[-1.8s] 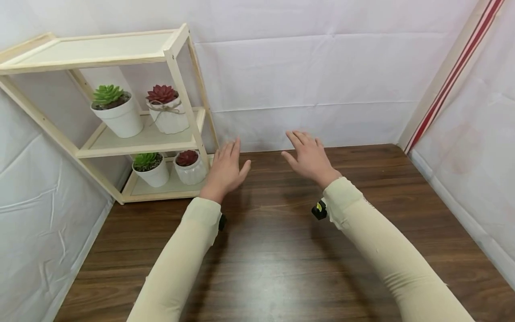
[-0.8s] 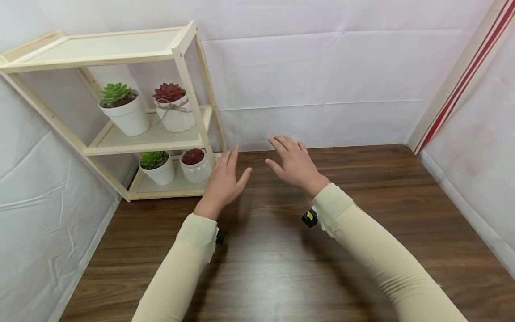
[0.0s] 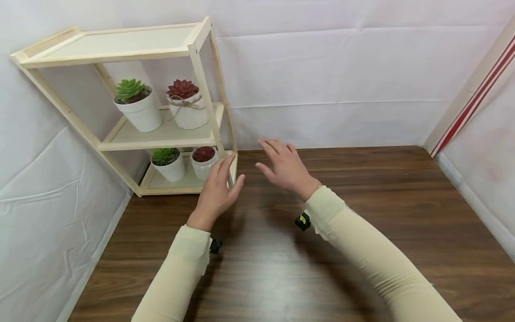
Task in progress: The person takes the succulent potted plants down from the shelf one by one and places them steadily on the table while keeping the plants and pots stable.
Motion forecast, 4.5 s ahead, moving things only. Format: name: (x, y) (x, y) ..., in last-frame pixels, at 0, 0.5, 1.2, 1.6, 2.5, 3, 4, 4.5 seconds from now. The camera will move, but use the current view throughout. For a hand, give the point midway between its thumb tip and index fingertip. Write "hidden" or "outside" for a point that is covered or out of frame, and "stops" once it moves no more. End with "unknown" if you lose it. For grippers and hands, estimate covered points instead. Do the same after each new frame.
left hand: (243, 164) (233, 164) (214, 162) (200, 160) (171, 157) (150, 158) (122, 156) (112, 157)
right hand: (260, 153) (252, 153) (239, 153) (233, 152) (227, 149) (225, 149) (225, 147) (222, 145)

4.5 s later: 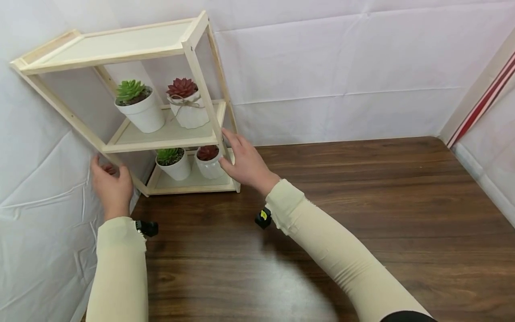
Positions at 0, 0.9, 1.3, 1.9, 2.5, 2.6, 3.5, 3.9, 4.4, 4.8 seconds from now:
left hand: (116, 159) (111, 149) (109, 148) (110, 148) (111, 147) stops

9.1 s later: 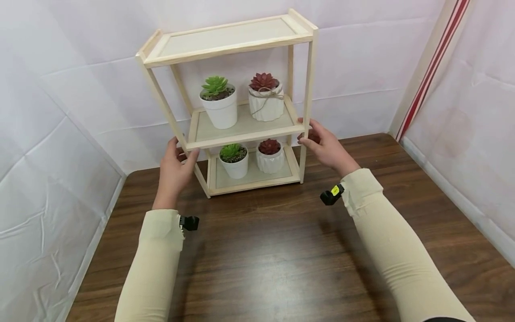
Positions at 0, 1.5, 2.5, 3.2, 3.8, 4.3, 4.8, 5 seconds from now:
right hand: (300, 131) (300, 132) (307, 137) (300, 133) (288, 124) (283, 118) (279, 113) (279, 111)

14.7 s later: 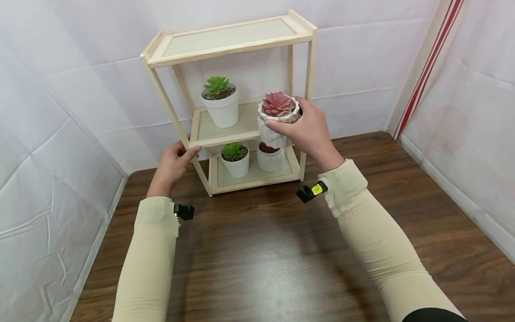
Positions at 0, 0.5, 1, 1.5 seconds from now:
red succulent in white pot with twine bow: (278, 118) (286, 123) (293, 125) (298, 127)
right hand: (279, 113) (286, 118) (294, 119) (299, 121)

